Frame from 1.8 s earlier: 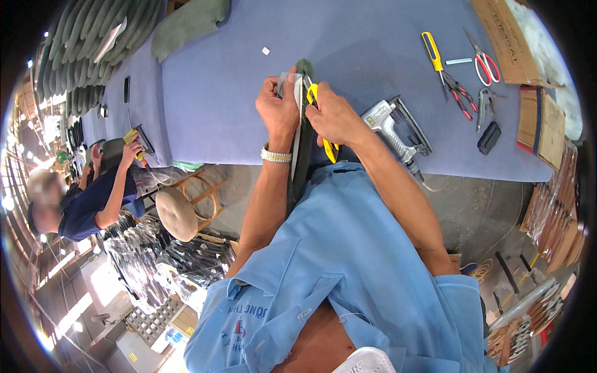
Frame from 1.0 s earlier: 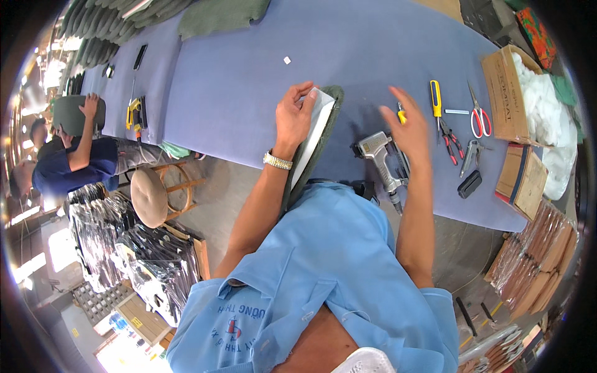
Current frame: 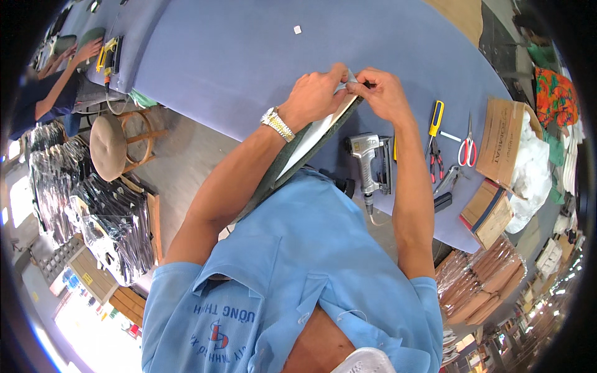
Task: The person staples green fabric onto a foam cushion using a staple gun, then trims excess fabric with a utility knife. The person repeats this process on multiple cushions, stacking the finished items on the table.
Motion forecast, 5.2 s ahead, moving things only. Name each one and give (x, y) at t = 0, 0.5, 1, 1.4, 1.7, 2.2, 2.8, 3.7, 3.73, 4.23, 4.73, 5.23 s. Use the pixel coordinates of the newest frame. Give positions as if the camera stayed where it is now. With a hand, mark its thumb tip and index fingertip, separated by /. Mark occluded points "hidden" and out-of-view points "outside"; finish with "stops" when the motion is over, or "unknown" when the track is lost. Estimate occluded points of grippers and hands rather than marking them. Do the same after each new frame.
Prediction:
green fabric-covered foam cushion: (300, 154) (290, 157) (271, 129) (254, 119) (312, 85) (310, 97) (311, 102) (329, 84) (328, 80) (325, 110) (290, 108) (282, 112)
silver pneumatic staple gun: (369, 163) (369, 163) (369, 163) (369, 163) (369, 163) (369, 163) (369, 163) (369, 162) (367, 158) (398, 172) hidden hidden
left hand: (346, 92)/(342, 76) (356, 94)/(353, 78) (262, 109)/(261, 96) (176, 170)/(199, 159) (188, 111)/(222, 111) (210, 86)/(238, 94) (216, 91)/(242, 96) (244, 88)/(235, 81) (245, 83)/(236, 80) (240, 90)/(246, 71) (240, 121)/(240, 87) (240, 128)/(226, 103)
right hand: (347, 85)/(356, 88) (359, 92)/(368, 94) (319, 62)/(336, 63) (322, 42)/(336, 53) (418, 49)/(422, 58) (266, 100)/(249, 79) (253, 91)/(266, 90) (373, 143)/(386, 137) (363, 147)/(377, 141) (384, 159)/(399, 158) (376, 130)/(385, 120) (376, 134)/(389, 121)

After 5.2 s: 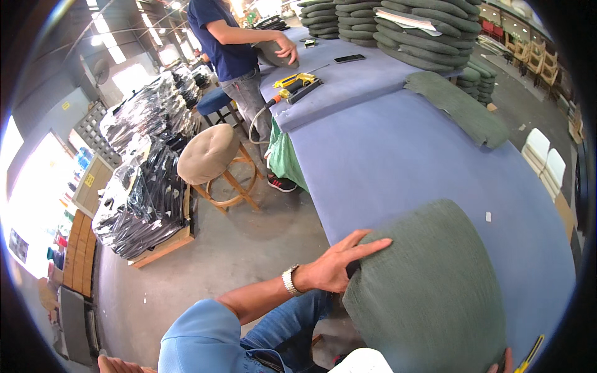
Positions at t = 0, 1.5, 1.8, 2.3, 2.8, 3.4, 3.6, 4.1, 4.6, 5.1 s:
green fabric-covered foam cushion: (431, 300) (416, 287) (430, 308) (438, 315) (428, 320) (417, 329) (424, 339) (431, 341) (430, 332) (428, 320)
left hand: (364, 283)/(389, 242) (347, 221)/(364, 205) (351, 227)/(367, 210) (353, 233)/(364, 221) (355, 270)/(365, 248) (362, 248)/(361, 238) (361, 247)/(362, 232) (359, 239)/(360, 229) (359, 239)/(364, 224) (350, 231)/(359, 211)
right hand: (496, 364)/(509, 351) (465, 365)/(473, 354) (321, 254)/(326, 251) (373, 244)/(379, 238) (383, 248)/(391, 251) (365, 259)/(371, 250) (366, 255)/(373, 248) (362, 247)/(370, 239) (361, 242)/(373, 236) (351, 243)/(359, 235)

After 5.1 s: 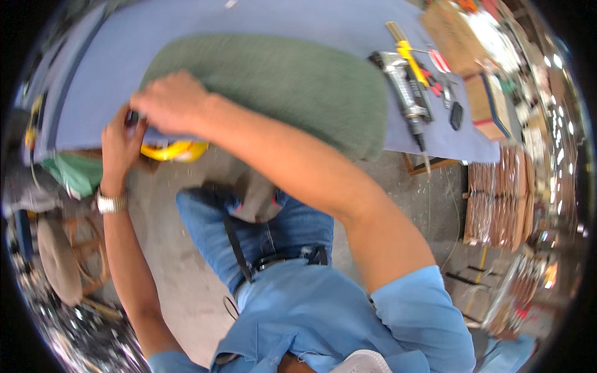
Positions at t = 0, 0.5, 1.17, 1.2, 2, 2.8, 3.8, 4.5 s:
yellow-handled screwdriver: (398, 37) (400, 14) outside outside (90, 168) (130, 82) (117, 101) (430, 52)
left hand: (143, 119)/(134, 102) (167, 134)/(150, 129) (175, 131)/(157, 123) (174, 133)/(157, 124) (170, 127)/(156, 127) (161, 130)/(150, 124) (166, 135)/(159, 137) (184, 145)/(177, 112)
right hand: (146, 118)/(145, 108) (396, 31)/(405, 24) outside outside (129, 92)/(142, 92) (112, 79)/(125, 86) (95, 120)/(109, 114) (415, 53)/(421, 42)

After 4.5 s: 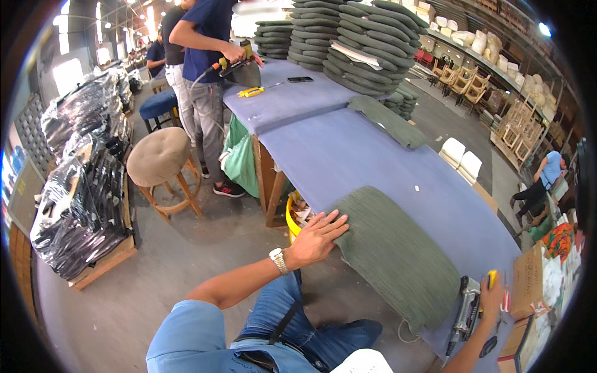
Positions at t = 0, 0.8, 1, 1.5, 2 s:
green fabric-covered foam cushion: (399, 256) (382, 252) (383, 257) (389, 259) (434, 232)
yellow-handled screwdriver: (492, 280) (478, 285) (478, 285) (478, 285) hidden
left hand: (329, 242)/(347, 224) (365, 216)/(363, 199) (371, 233)/(373, 209) (352, 197)/(340, 190) (443, 148)/(426, 125)
right hand: (487, 282)/(496, 275) (450, 240)/(459, 229) (428, 241)/(432, 234) (431, 258)/(443, 246) (459, 238)/(480, 213)

